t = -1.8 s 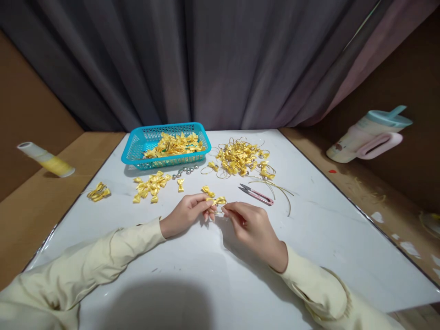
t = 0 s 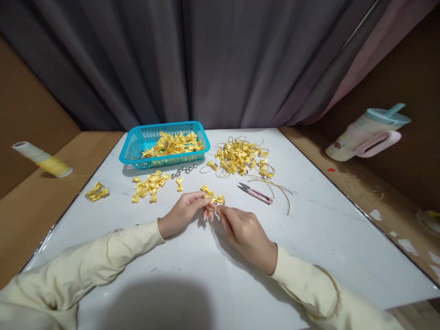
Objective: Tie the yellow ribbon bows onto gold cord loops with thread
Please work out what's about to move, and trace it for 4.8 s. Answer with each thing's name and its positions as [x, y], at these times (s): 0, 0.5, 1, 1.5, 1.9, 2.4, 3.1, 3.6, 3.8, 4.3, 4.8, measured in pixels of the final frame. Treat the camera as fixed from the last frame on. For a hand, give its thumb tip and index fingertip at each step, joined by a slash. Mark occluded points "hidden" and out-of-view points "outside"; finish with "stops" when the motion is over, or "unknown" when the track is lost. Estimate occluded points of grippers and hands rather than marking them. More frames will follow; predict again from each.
yellow ribbon bow with gold cord loop: [216, 200] [216, 201] [216, 200] [215, 200] [215, 201] [215, 202] [214, 202] [215, 204] [215, 205] [219, 226] [220, 225]
left hand: [216, 198]/[214, 209] [214, 197]/[212, 209] [212, 198]/[210, 208] [211, 198]/[208, 210] [212, 200]/[212, 211] [213, 204]/[211, 215] [211, 203]/[209, 214] [212, 208]/[208, 217] [212, 207]/[209, 217] [216, 223]/[215, 232] [219, 225]/[214, 235]
right hand: [222, 215]/[218, 218] [222, 215]/[218, 220] [223, 214]/[218, 218] [222, 215]/[217, 222] [221, 214]/[214, 214] [223, 214]/[217, 220] [219, 215]/[216, 221] [220, 214]/[218, 224] [220, 213]/[221, 217] [216, 217]/[215, 202] [223, 207]/[224, 196]

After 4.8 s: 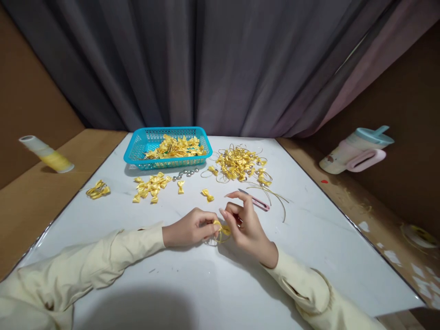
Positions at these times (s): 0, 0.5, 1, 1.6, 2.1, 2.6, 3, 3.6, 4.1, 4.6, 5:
yellow ribbon bow with gold cord loop: [220, 228] [221, 229] [218, 209] [214, 205] [213, 204] [214, 203] [215, 206] [220, 223] [221, 226] [222, 231] [223, 233]
left hand: [220, 228]/[214, 237] [220, 230]/[215, 238] [214, 205]/[210, 216] [212, 201]/[208, 210] [212, 201]/[210, 212] [212, 202]/[211, 214] [210, 208]/[212, 217] [211, 229]/[222, 233] [212, 232]/[217, 239] [211, 233]/[220, 239] [215, 234]/[219, 240]
right hand: [224, 211]/[226, 200] [250, 187]/[260, 180] [241, 190]/[245, 186] [218, 215]/[212, 215] [219, 223]/[216, 233] [226, 210]/[229, 208] [219, 214]/[222, 209] [224, 219]/[221, 213] [232, 231]/[227, 223] [230, 241]/[234, 232] [224, 245]/[235, 237]

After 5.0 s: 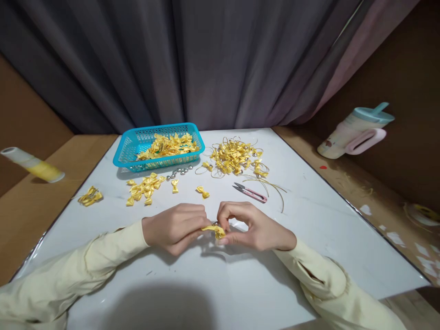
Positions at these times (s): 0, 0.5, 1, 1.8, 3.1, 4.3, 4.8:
yellow ribbon bow with gold cord loop: [214, 230] [213, 215] [213, 210] [210, 203] [210, 201] [209, 199] [212, 205]
left hand: [206, 232]/[211, 238] [204, 219]/[206, 224] [204, 215]/[204, 220] [205, 206]/[203, 214] [204, 199]/[203, 211] [202, 201]/[204, 209] [202, 208]/[207, 214]
right hand: [216, 243]/[228, 233] [215, 228]/[227, 221] [214, 216]/[223, 213] [220, 213]/[217, 214] [225, 201]/[224, 195] [213, 215]/[215, 223] [215, 209]/[224, 221]

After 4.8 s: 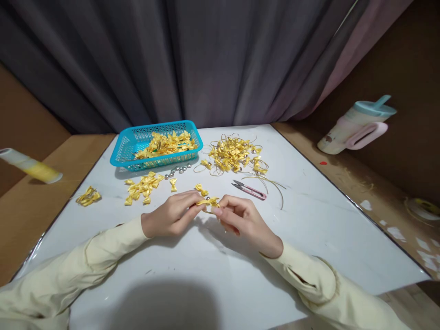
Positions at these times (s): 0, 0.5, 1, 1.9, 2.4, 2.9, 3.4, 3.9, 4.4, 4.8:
left hand: [200, 206]/[205, 212] [201, 205]/[204, 211] [202, 205]/[204, 211] [204, 203]/[202, 211] [202, 204]/[204, 210] [203, 201]/[200, 212] [205, 195]/[200, 212] [205, 195]/[198, 211] [205, 197]/[201, 213] [204, 204]/[203, 212]
right hand: [212, 207]/[222, 219] [218, 208]/[218, 216] [216, 213]/[217, 221] [220, 198]/[222, 211] [216, 211]/[213, 215] [219, 200]/[217, 211] [219, 199]/[218, 203] [215, 200]/[222, 195] [216, 198]/[219, 200] [215, 199]/[220, 201]

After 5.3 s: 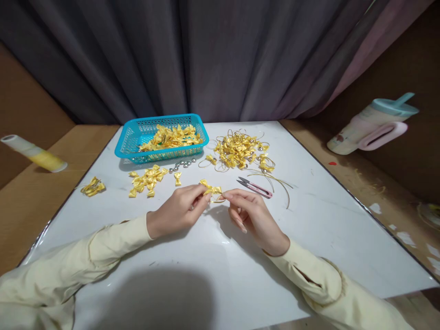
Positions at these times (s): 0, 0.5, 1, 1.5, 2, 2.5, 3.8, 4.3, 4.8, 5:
yellow ribbon bow with gold cord loop: [214, 191] [215, 193] [217, 196] [223, 224] [222, 221] stops
left hand: [209, 196]/[205, 206] [211, 188]/[206, 202] [214, 195]/[209, 210] [221, 220]/[213, 234] [223, 219]/[209, 230] [218, 217]/[208, 226] [218, 216]/[207, 225] [220, 217]/[210, 226] stops
right hand: [225, 194]/[222, 201] [230, 194]/[229, 189] [238, 184]/[244, 180] [230, 229]/[212, 196] [222, 209]/[219, 211] [237, 199]/[228, 202] [244, 190]/[237, 196] [237, 188]/[227, 189] [237, 178]/[230, 174] [243, 177]/[238, 171]

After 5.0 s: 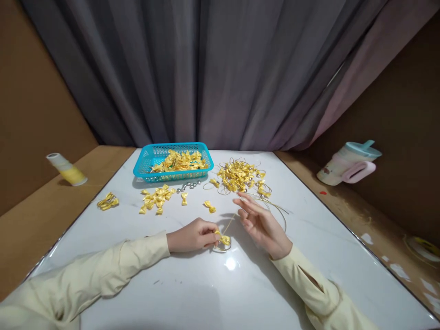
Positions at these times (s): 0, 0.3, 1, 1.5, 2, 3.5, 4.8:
yellow ribbon bow with gold cord loop: [222, 238] [223, 230] [211, 256] [214, 228] [216, 229] [217, 233] [217, 235]
left hand: [225, 237]/[214, 246] [221, 230]/[213, 243] [201, 256]/[189, 281] [211, 226]/[203, 243] [213, 225]/[208, 240] [218, 230]/[210, 242] [218, 233]/[213, 246]
right hand: [243, 200]/[238, 194] [241, 225]/[232, 217] unknown

